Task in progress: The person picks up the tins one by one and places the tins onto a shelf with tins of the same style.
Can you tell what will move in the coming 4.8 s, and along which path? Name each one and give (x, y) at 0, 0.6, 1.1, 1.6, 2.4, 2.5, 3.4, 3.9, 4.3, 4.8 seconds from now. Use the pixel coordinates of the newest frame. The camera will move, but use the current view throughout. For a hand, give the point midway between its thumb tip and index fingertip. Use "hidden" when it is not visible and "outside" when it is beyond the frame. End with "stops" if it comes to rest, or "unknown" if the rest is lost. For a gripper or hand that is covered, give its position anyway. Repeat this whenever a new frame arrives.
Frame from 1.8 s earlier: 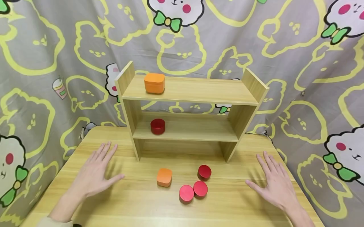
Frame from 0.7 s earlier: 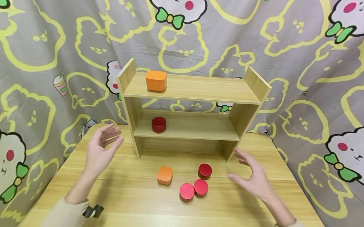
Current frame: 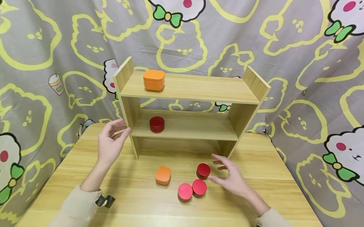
round red tin: (204, 171) (204, 171) (204, 171) (204, 170) (205, 163) (203, 161) (190, 140) (184, 128) (182, 126) (181, 125)
right hand: (211, 167) (205, 169) (203, 172) (204, 172) (205, 165) (203, 163) (189, 142) (184, 130) (181, 128) (180, 125)

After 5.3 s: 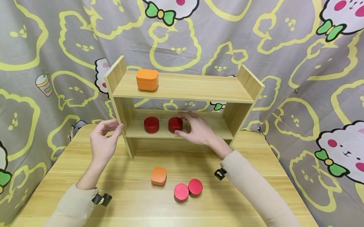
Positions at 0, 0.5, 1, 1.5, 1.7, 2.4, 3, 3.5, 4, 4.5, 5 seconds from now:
round red tin: (195, 187) (195, 187) (195, 187) (195, 187) (195, 187) (195, 187) (196, 187) (199, 183) (205, 173) (207, 156) (205, 137)
right hand: (176, 123) (188, 133) (196, 151) (196, 174) (195, 180) (194, 189) (194, 192) (197, 186) (204, 175) (206, 158) (204, 138)

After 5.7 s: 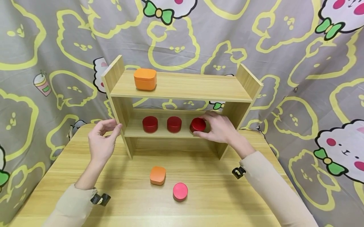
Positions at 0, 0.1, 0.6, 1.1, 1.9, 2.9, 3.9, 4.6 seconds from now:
right hand: (197, 127) (197, 126) (194, 126) (192, 125) (193, 125) (193, 161) (182, 191) (179, 194)

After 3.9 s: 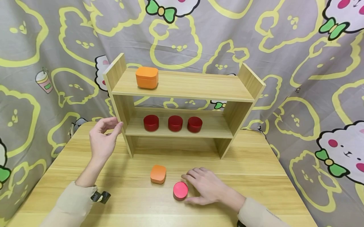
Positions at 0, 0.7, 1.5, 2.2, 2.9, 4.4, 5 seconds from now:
round red tin: (180, 191) (180, 190) (188, 184) (200, 165) (210, 144) (210, 126) (209, 127)
right hand: (183, 191) (179, 193) (187, 188) (200, 167) (210, 146) (210, 128) (209, 136)

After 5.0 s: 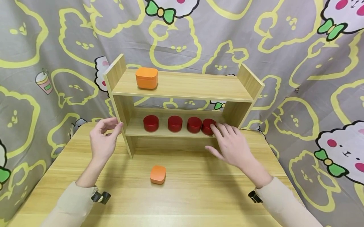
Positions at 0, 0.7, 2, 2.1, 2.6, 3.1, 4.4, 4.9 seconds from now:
square orange tin: (158, 175) (158, 175) (158, 175) (158, 174) (161, 176) (164, 171) (181, 108) (180, 86)
right hand: (209, 137) (182, 164) (159, 177) (159, 177) (163, 179) (168, 175) (183, 110) (182, 87)

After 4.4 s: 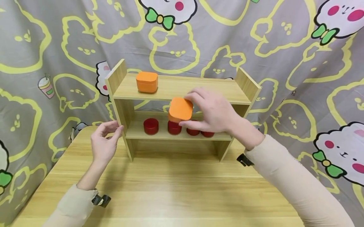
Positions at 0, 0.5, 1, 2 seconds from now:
square orange tin: (180, 110) (179, 89) (177, 86) (175, 85)
right hand: (182, 112) (181, 90) (179, 84) (176, 81)

